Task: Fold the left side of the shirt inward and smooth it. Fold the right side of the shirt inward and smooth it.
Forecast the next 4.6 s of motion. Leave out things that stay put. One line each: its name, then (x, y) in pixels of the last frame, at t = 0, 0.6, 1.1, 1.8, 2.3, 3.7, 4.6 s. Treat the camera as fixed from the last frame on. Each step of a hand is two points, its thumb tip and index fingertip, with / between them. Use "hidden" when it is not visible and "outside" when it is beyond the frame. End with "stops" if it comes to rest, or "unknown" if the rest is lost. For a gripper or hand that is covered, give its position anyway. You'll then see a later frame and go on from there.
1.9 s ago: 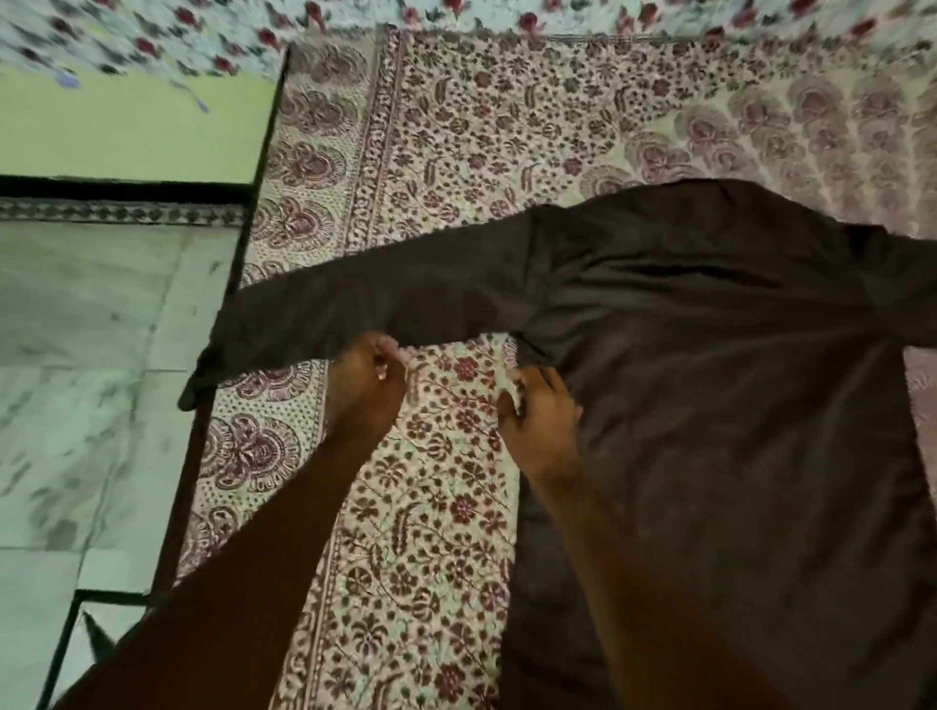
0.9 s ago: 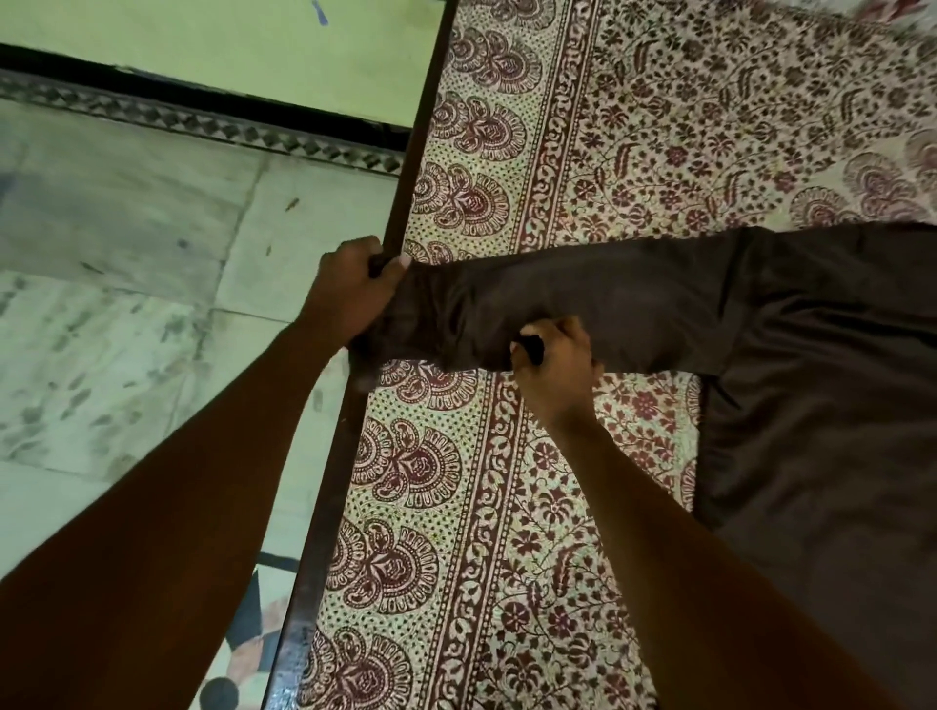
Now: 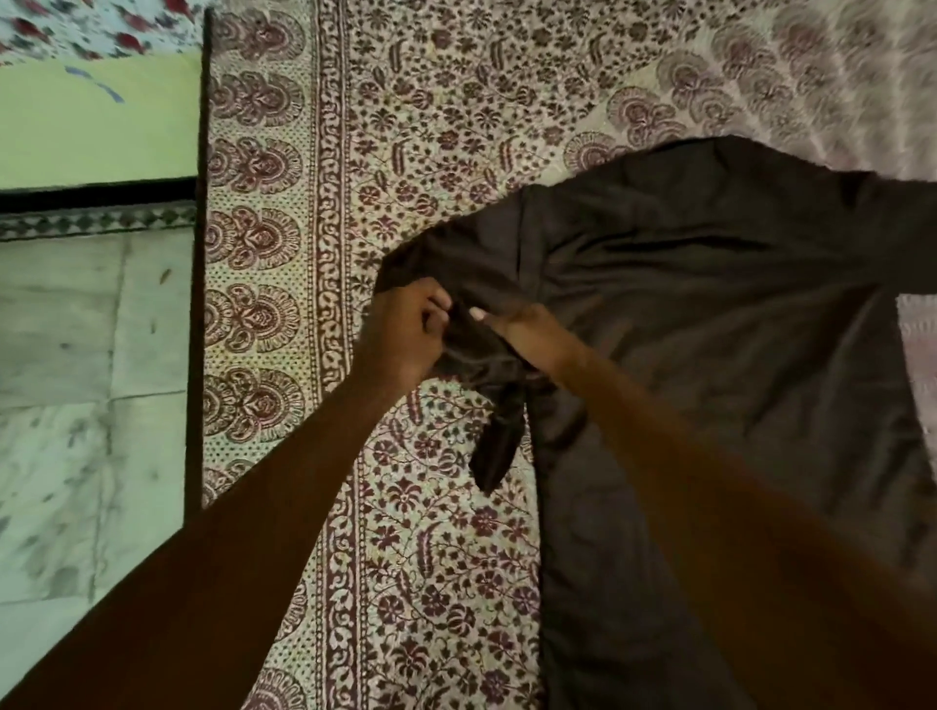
dark brown long-sleeved shirt: (725, 410) (734, 410) (696, 409) (713, 367) (775, 376) (772, 418) (772, 423)
left hand: (431, 322)/(448, 311) (407, 273)/(406, 248) (733, 190)/(701, 189) (757, 161)/(772, 151) (679, 303)/(680, 289) (650, 555)/(648, 498) (662, 472)/(666, 413)
right hand: (470, 314)/(472, 312) (647, 327)/(654, 317) (900, 294)/(894, 305) outside (754, 411)/(758, 432) (715, 697)/(742, 684) (666, 602)/(666, 560)

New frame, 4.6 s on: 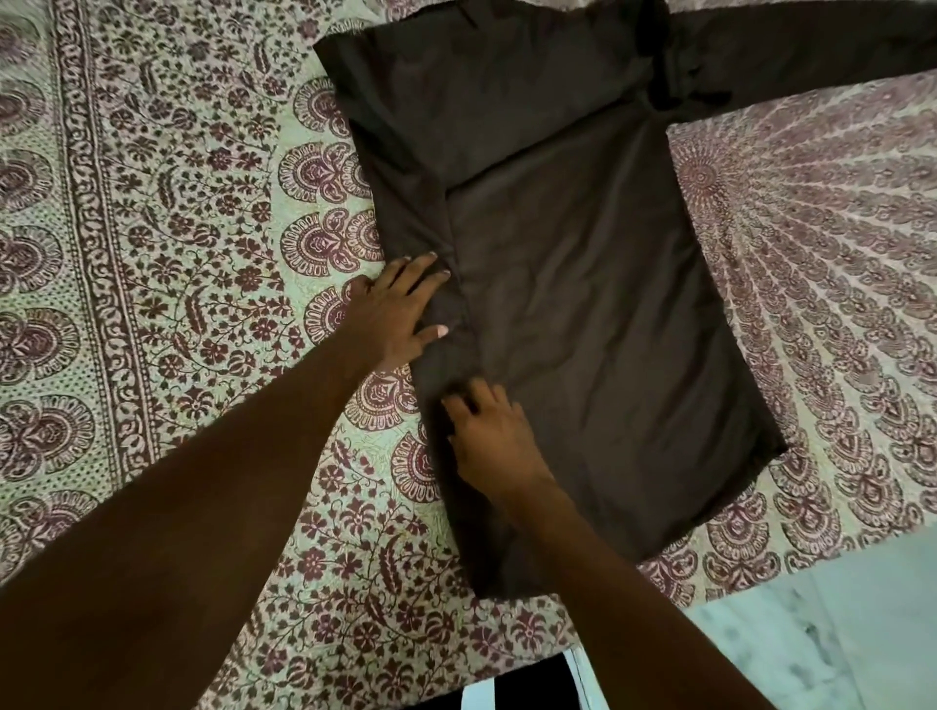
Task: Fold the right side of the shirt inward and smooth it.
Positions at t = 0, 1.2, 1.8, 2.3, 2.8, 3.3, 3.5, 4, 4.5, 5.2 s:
dark brown long-sleeved shirt: (556, 263) (518, 214) (518, 189) (516, 186) (518, 199) (526, 196) (528, 202) (540, 224) (540, 215) (544, 204)
left hand: (443, 326)/(440, 270) (414, 244)/(396, 165) (414, 240)/(383, 140) (401, 149)/(381, 98) (414, 149)/(384, 91) (418, 124)/(393, 115) (423, 98)/(403, 103) (481, 88)/(464, 106) (423, 57)/(398, 68) (411, 69)/(403, 51)
right hand: (457, 444)/(453, 406) (401, 74)/(404, 52) (404, 53)/(421, 45) (397, 26)/(438, 43) (521, 71)/(514, 30) (548, 51)/(559, 27) (579, 102)/(572, 70) (591, 209)/(576, 174) (590, 172)/(586, 152) (584, 181)/(573, 174)

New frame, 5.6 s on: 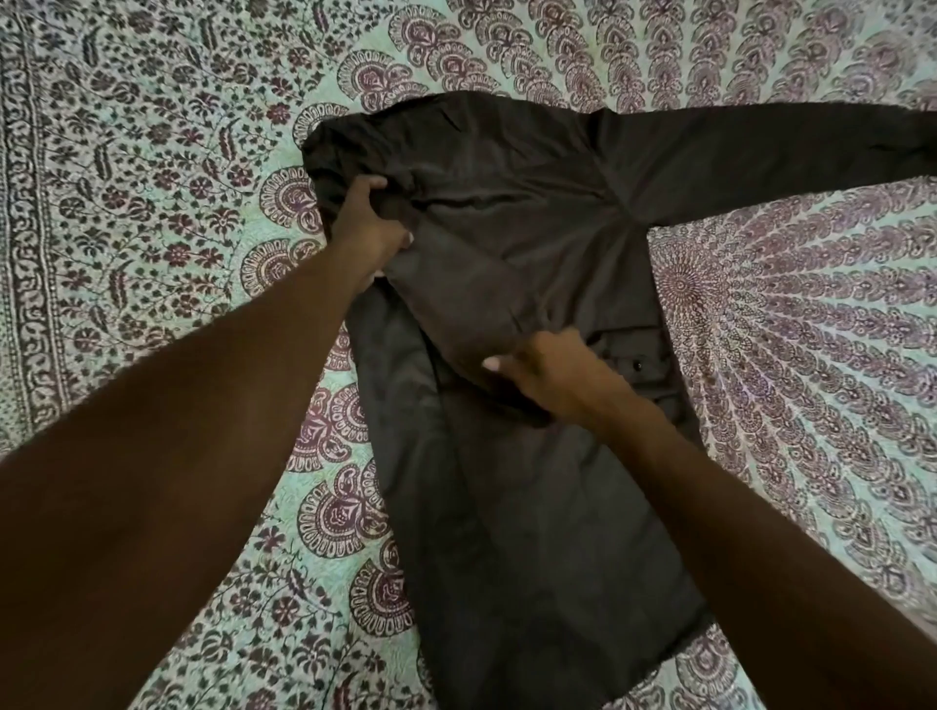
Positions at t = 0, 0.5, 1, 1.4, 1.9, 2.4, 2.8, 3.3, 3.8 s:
dark brown long-sleeved shirt: (512, 344) (517, 359) (522, 377) (531, 386) (533, 400) (527, 401) (509, 380) (500, 336) (500, 319)
left hand: (412, 236)/(389, 184) (424, 311)/(426, 309) (497, 428)/(459, 382) (478, 527)/(468, 505) (468, 652)/(426, 563) (427, 569)/(391, 514) (373, 344)/(347, 306) (329, 223)/(325, 193) (349, 207)/(337, 173)
right hand: (491, 370)/(521, 383) (565, 460)/(599, 410) (559, 528)/(584, 497) (535, 555)/(521, 542) (504, 613)/(499, 598) (492, 548)/(520, 535) (453, 328)/(482, 309) (424, 277)/(441, 270) (426, 230)/(438, 191)

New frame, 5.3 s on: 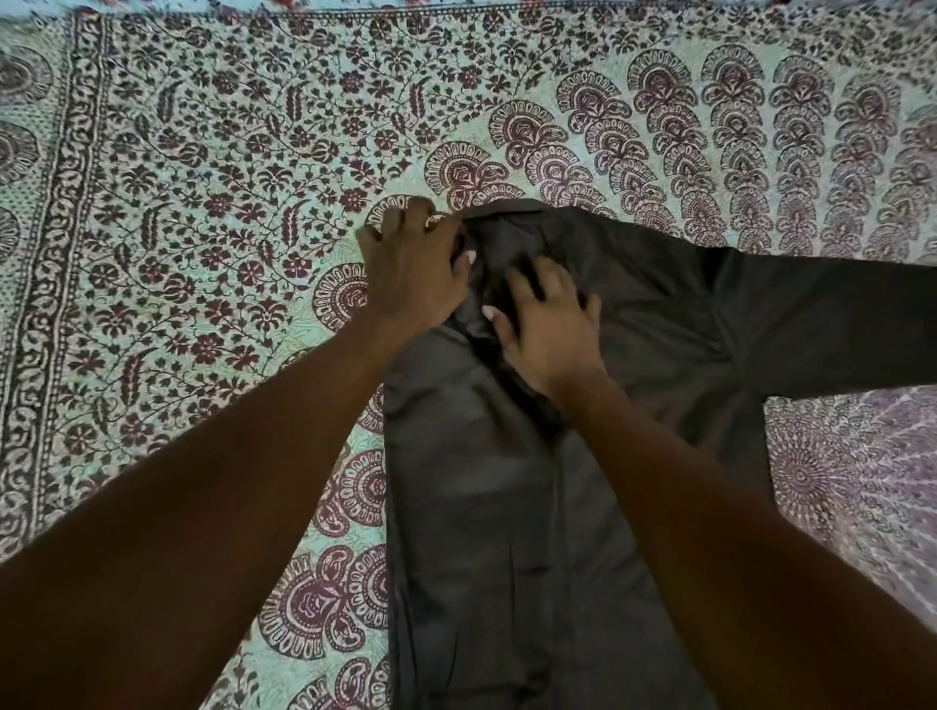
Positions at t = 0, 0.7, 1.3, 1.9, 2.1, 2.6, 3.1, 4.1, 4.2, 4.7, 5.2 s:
dark brown long-sleeved shirt: (578, 476) (585, 491) (592, 501) (590, 523) (588, 526) (596, 573) (611, 620) (623, 674) (622, 672) (610, 632) (594, 591)
left hand: (468, 249)/(454, 223) (419, 274)/(401, 278) (385, 327)/(416, 318) (399, 404)/(414, 362) (414, 407)/(421, 369) (430, 521)/(398, 479) outside outside outside outside (459, 567)/(456, 444)
right hand: (495, 308)/(515, 271) (490, 338)/(508, 325) (494, 366)/(504, 361) (525, 441)/(555, 424) (523, 438)/(562, 428) (521, 561)/(584, 504) outside outside outside outside (494, 591)/(513, 517)

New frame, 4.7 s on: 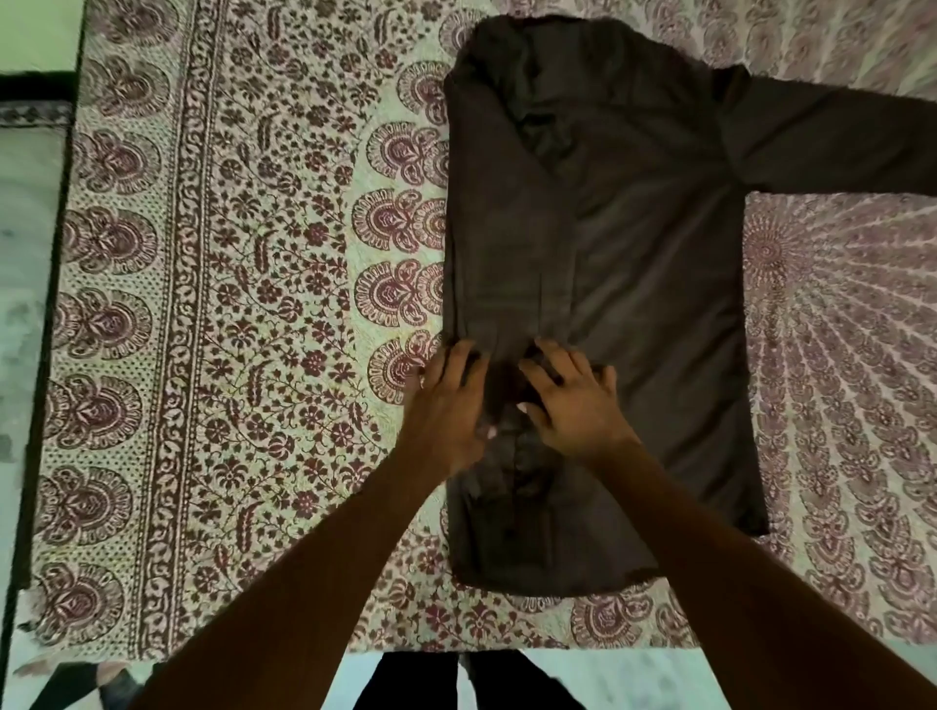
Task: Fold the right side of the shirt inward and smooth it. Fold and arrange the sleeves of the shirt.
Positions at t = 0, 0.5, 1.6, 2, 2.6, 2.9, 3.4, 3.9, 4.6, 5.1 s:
dark brown long-sleeved shirt: (600, 285) (592, 284) (575, 216) (637, 165) (661, 153) (685, 152) (688, 197) (657, 233) (596, 264) (613, 249)
left hand: (495, 426)/(483, 346) (496, 270)/(502, 175) (764, 160)/(782, 114) (828, 215)/(849, 135) (832, 214)/(855, 134) (866, 159)/(868, 112) (823, 132)/(833, 122) (718, 117)/(739, 93) (628, 120)/(590, 112) (593, 127)/(586, 132)
right hand: (526, 406)/(527, 363) (520, 281)/(538, 241) (835, 159)/(823, 158) outside outside outside (838, 217)/(819, 204) (736, 262)/(717, 253) (704, 185)/(733, 128) (728, 166)/(723, 154)

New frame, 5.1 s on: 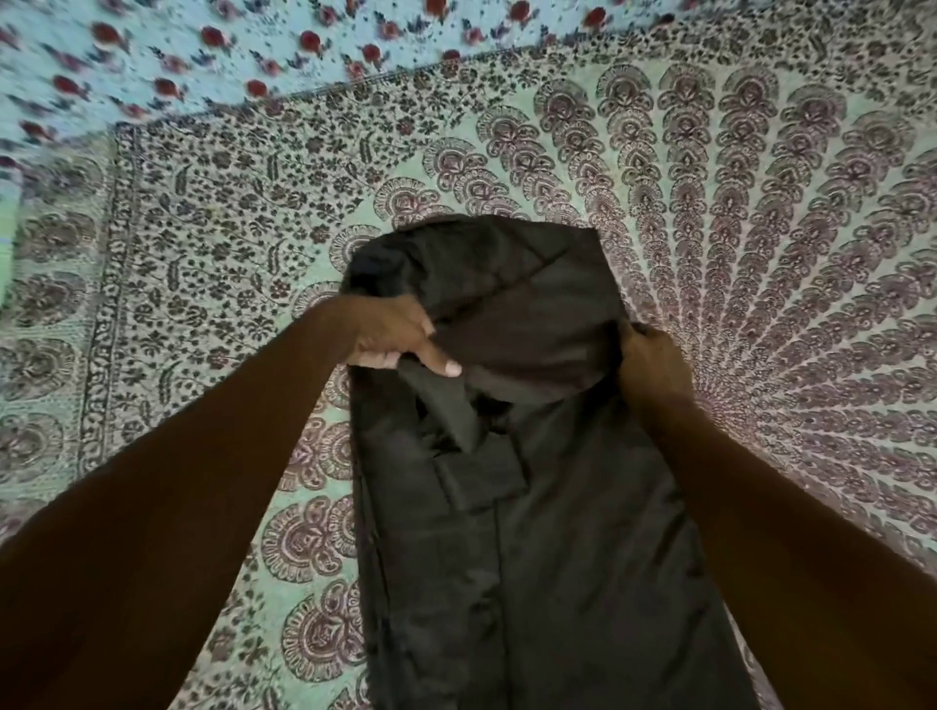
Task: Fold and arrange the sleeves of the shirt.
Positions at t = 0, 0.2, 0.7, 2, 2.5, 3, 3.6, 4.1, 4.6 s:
dark brown long-sleeved shirt: (520, 468) (506, 467) (503, 473) (497, 459) (481, 445) (488, 455) (503, 441) (500, 450) (505, 484)
left hand: (456, 375)/(456, 370) (434, 343)/(440, 335) (372, 315)/(349, 332) (264, 346)/(252, 332) (250, 350)/(237, 299) (508, 302)/(506, 268) (588, 256)/(575, 239) (588, 269)/(568, 254) (561, 428)/(567, 410)
right hand: (628, 344)/(623, 326) (626, 339)/(622, 339) (598, 356)/(616, 325) (517, 374)/(528, 315) (442, 380)/(443, 323) (557, 396)/(571, 338) (586, 427)/(603, 381) (577, 474)/(577, 425) (600, 627)/(605, 561)

